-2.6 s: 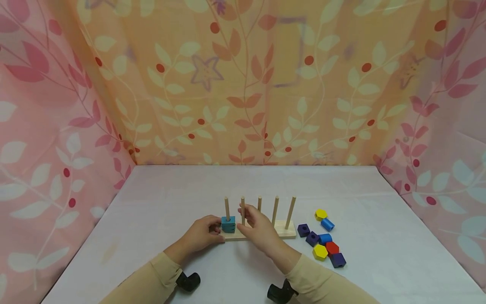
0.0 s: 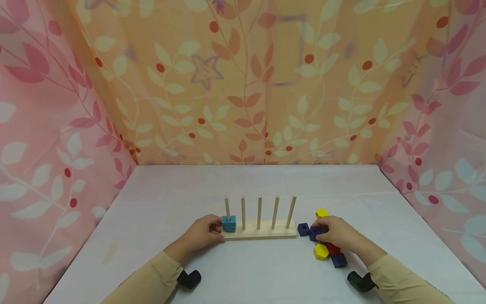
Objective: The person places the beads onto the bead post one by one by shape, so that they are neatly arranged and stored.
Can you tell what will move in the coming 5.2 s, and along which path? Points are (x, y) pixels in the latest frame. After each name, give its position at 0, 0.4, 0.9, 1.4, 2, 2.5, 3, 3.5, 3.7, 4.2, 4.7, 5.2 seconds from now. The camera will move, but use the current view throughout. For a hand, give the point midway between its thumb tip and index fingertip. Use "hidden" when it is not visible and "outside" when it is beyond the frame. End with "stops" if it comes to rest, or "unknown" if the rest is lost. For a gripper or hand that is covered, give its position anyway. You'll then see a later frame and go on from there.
purple cube bead: (316, 234) (316, 215) (302, 182) (267, 183) (242, 192) (243, 195) (243, 200) (243, 213) (243, 217) (244, 224) stops
right hand: (313, 235) (313, 215) (301, 184) (266, 185) (241, 192) (241, 195) (246, 195) (245, 212) (245, 217) (246, 225) stops

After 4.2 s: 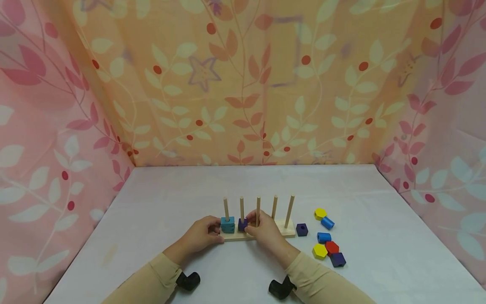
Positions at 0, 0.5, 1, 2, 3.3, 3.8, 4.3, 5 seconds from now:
purple cube bead: (301, 230) (301, 230) (301, 230) hidden (301, 230) (302, 227) (303, 197) (267, 182)
right hand: (245, 225) (246, 226) (246, 223) (273, 218) (303, 232) (303, 228) (304, 198) (269, 184)

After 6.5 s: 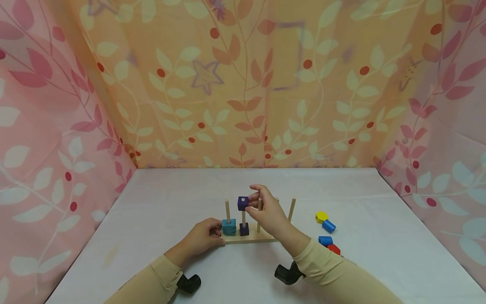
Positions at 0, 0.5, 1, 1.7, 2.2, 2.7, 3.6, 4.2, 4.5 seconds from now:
purple cube bead: (243, 203) (243, 211) (243, 219) (244, 223) stops
right hand: (246, 199) (245, 211) (246, 219) (247, 224) (252, 219) (269, 220) (327, 232) (337, 259) (338, 265)

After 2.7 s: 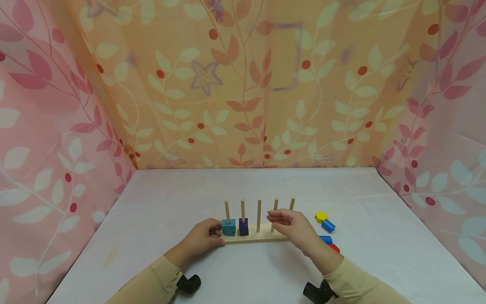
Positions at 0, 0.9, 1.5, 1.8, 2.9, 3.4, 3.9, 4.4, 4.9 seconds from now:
purple cube bead: (339, 263) (339, 263) (339, 263) (340, 265) (318, 225) (293, 206) (262, 195) (245, 195) (243, 199)
right hand: (269, 220) (326, 231) (337, 258) (338, 264) (315, 225) (290, 209) (259, 199) (242, 198) (241, 198)

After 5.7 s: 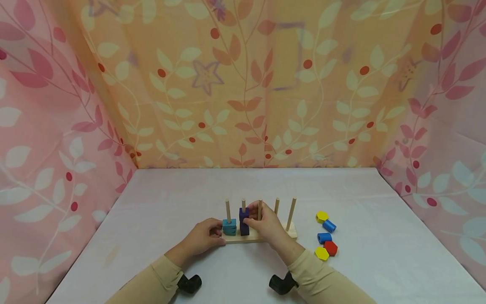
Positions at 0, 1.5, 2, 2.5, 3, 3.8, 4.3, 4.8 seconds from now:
right hand: (245, 215) (254, 215) (271, 218) (308, 222) (329, 239) (327, 250) (328, 252) (325, 242)

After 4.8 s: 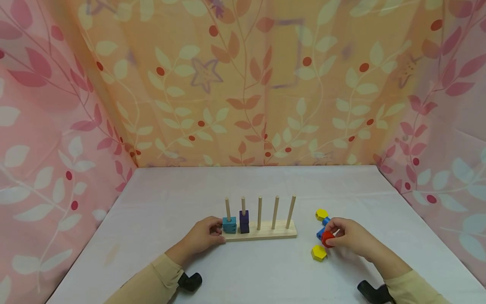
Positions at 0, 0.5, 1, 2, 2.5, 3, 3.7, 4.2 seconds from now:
red hexagonal bead: (328, 239) (309, 215) (281, 196) (261, 195) (260, 203) (260, 212) (259, 224) (259, 225)
right hand: (325, 240) (306, 213) (280, 198) (260, 195) (262, 198) (262, 213) (262, 223) (264, 222)

